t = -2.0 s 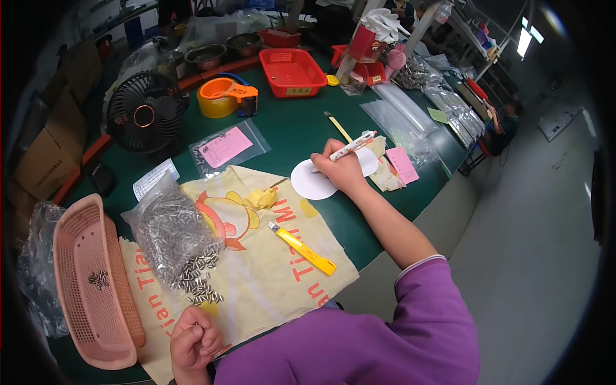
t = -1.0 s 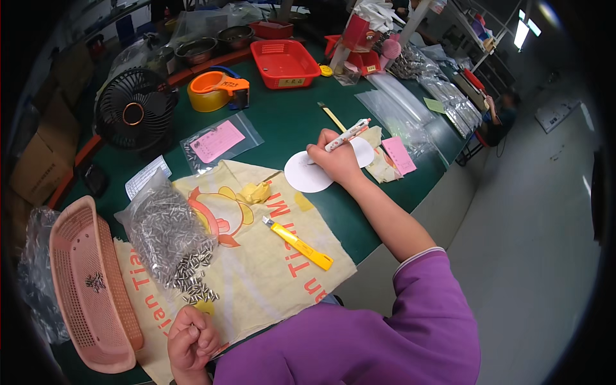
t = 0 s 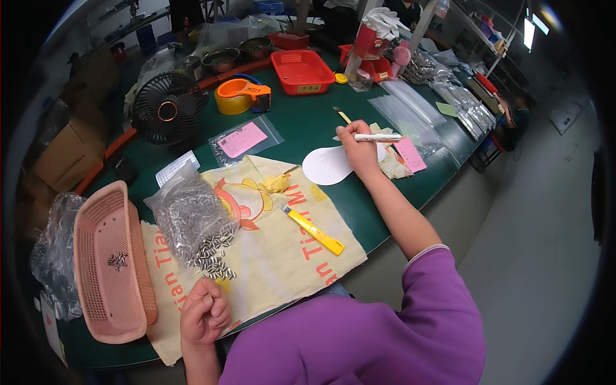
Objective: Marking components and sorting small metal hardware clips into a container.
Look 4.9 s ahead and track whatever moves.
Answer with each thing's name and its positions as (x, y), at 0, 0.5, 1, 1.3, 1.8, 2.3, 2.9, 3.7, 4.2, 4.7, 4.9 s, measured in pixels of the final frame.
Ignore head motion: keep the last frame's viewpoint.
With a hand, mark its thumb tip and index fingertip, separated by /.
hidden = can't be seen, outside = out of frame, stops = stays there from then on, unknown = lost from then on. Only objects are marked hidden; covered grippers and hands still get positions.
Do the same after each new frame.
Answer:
white marker pen: (375, 138) (349, 97) stops
white insole-shaped card: (339, 162) (337, 160) (337, 159) (367, 112) (382, 128) stops
yellow utility knife: (315, 232) (315, 232) (315, 232) (315, 232) (315, 232) (315, 232) (315, 232) (287, 197) (295, 204) stops
left hand: (207, 296)/(213, 293) (211, 294)/(216, 291) (208, 289)/(213, 286) (209, 287)/(214, 285) (196, 252)/(202, 244) (205, 265)/(216, 259) (211, 258)/(218, 254) (197, 251)/(215, 251) (195, 255)/(207, 248) (215, 261)/(221, 253) (213, 261)/(218, 256)
right hand: (338, 130)/(347, 136) (363, 162)/(352, 133) (357, 169)/(342, 142) (368, 132)/(378, 106) (259, 211)/(252, 205) (251, 225)/(247, 219) (219, 261)/(217, 252) (284, 208)/(279, 194) (238, 238)/(233, 232) (223, 260)/(219, 255) (221, 262)/(216, 253)

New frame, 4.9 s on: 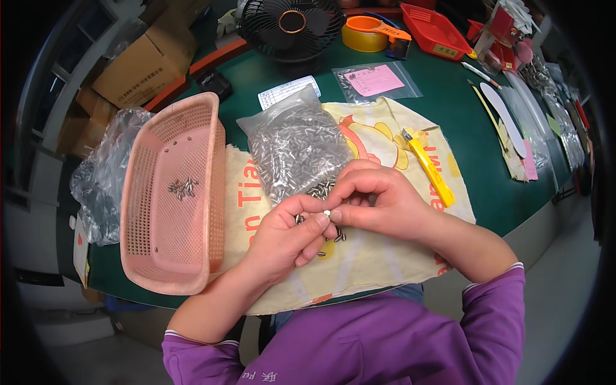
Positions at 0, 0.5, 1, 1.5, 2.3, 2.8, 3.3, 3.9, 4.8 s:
white marker pen: (480, 74) (480, 74) (480, 74) (480, 74) (472, 46) (499, 50) (490, 82) (485, 87) hidden
left hand: (321, 215)/(328, 210) (317, 213)/(321, 213) (304, 218)/(310, 221) (325, 256)/(322, 252) (294, 280)/(292, 273) (295, 279)/(294, 271) stops
right hand: (334, 219)/(330, 207) (333, 215)/(329, 203) (420, 112)/(416, 100) (486, 106)/(485, 102) (478, 55)/(480, 51) (506, 60)/(501, 39) (477, 96)/(471, 90) (470, 117)/(459, 99) (509, 9)/(520, 16)

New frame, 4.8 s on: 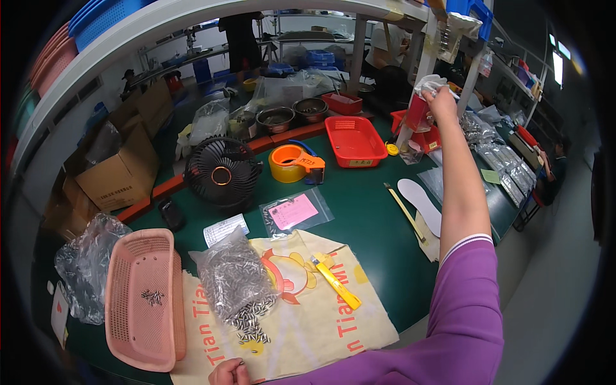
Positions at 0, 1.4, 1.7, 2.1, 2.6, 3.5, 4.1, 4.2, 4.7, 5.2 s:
yellow utility knife: (337, 284) (363, 284) (342, 365) (311, 360) (303, 357) (307, 359) (356, 301) (365, 290) (377, 300) (377, 300)
small metal pin: hidden (285, 350) (285, 350) (286, 352) (287, 350) (292, 352) (285, 350) (286, 353) (292, 370) (293, 373)
left hand: (244, 365)/(240, 361) (284, 354)/(278, 351) (285, 354)/(282, 349) (282, 356)/(281, 353) (284, 355)/(281, 355) (291, 358)/(287, 358) (287, 354)/(280, 351) (288, 354)/(281, 351) (285, 366)/(294, 365) (286, 371)/(295, 368)
right hand: (426, 90)/(439, 90) (374, 312)/(372, 286) (347, 376)/(344, 354) (329, 382)/(320, 361) (322, 383)/(310, 361) (329, 384)/(312, 362) (371, 330)/(362, 308) (379, 316)/(370, 296) (299, 374)/(299, 367) (300, 373)/(299, 371)

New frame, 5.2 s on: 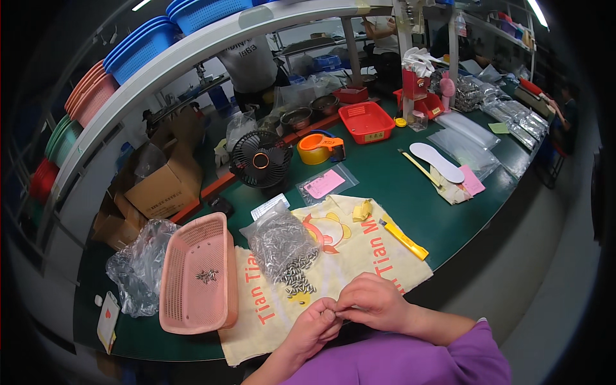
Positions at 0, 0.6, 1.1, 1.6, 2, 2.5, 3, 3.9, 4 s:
yellow utility knife: (405, 240) (405, 240) (405, 240) (407, 231) (354, 312) (338, 310) (336, 311) (391, 242) (391, 242)
small metal pin: (336, 313) (339, 317) (336, 319) (324, 305) (323, 308) (321, 307) (322, 309) (299, 292) (299, 291)
left hand: (330, 311)/(338, 310) (331, 312)/(340, 312) (331, 317)/(335, 317) (324, 309)/(318, 306) (321, 311)/(317, 309) (320, 310)/(314, 310) (320, 313)/(314, 313) (292, 293)/(300, 290) (292, 291)/(301, 288)
right hand: (343, 312)/(341, 305) (345, 316)/(345, 309) (344, 319)/(345, 313) (415, 239)/(419, 231) (368, 327)/(358, 305) (365, 337)/(346, 311) (367, 337)/(343, 312) (331, 290)/(324, 280) (324, 290)/(317, 280)

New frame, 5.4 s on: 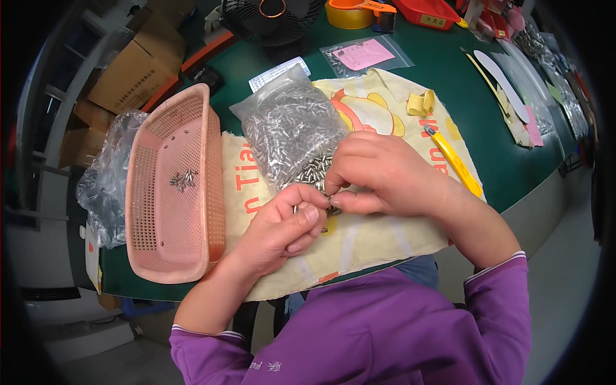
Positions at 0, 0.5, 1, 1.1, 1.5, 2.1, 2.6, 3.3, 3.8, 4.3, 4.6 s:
handful of small metal pins: (296, 209) (296, 209) (292, 205) (288, 201) (290, 202) (295, 205) (293, 200) (297, 200) (298, 221) (296, 200) (297, 198)
left hand: (313, 206)/(320, 207) (320, 212)/(318, 202) (314, 206)/(315, 198) (304, 198)/(311, 192) (297, 195)/(305, 188) (316, 204)/(314, 197) (307, 199)/(308, 195) (312, 201)/(315, 193) (305, 195)/(315, 193) (313, 204)/(312, 191) (315, 201)/(316, 187)
right hand: (341, 201)/(342, 189) (330, 207)/(328, 193) (339, 200)/(338, 193) (344, 201)/(345, 196) (343, 212)/(337, 204) (323, 201)/(319, 193) (332, 194)/(326, 187) (338, 198)/(334, 188) (342, 189)/(338, 180) (346, 202)/(341, 194) (330, 198)/(326, 188)

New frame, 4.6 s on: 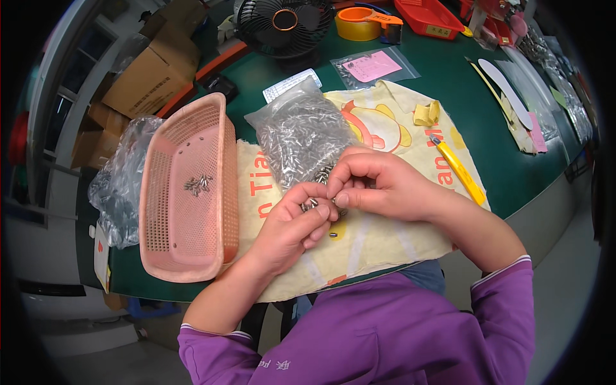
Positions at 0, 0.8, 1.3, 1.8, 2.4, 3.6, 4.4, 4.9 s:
right hand: (340, 204)/(336, 195) (335, 207)/(332, 197) (337, 207)/(335, 200) (344, 199)/(337, 193) (343, 206)/(341, 195) (334, 206)/(330, 201) (346, 193)/(342, 185) (337, 206)/(327, 197)

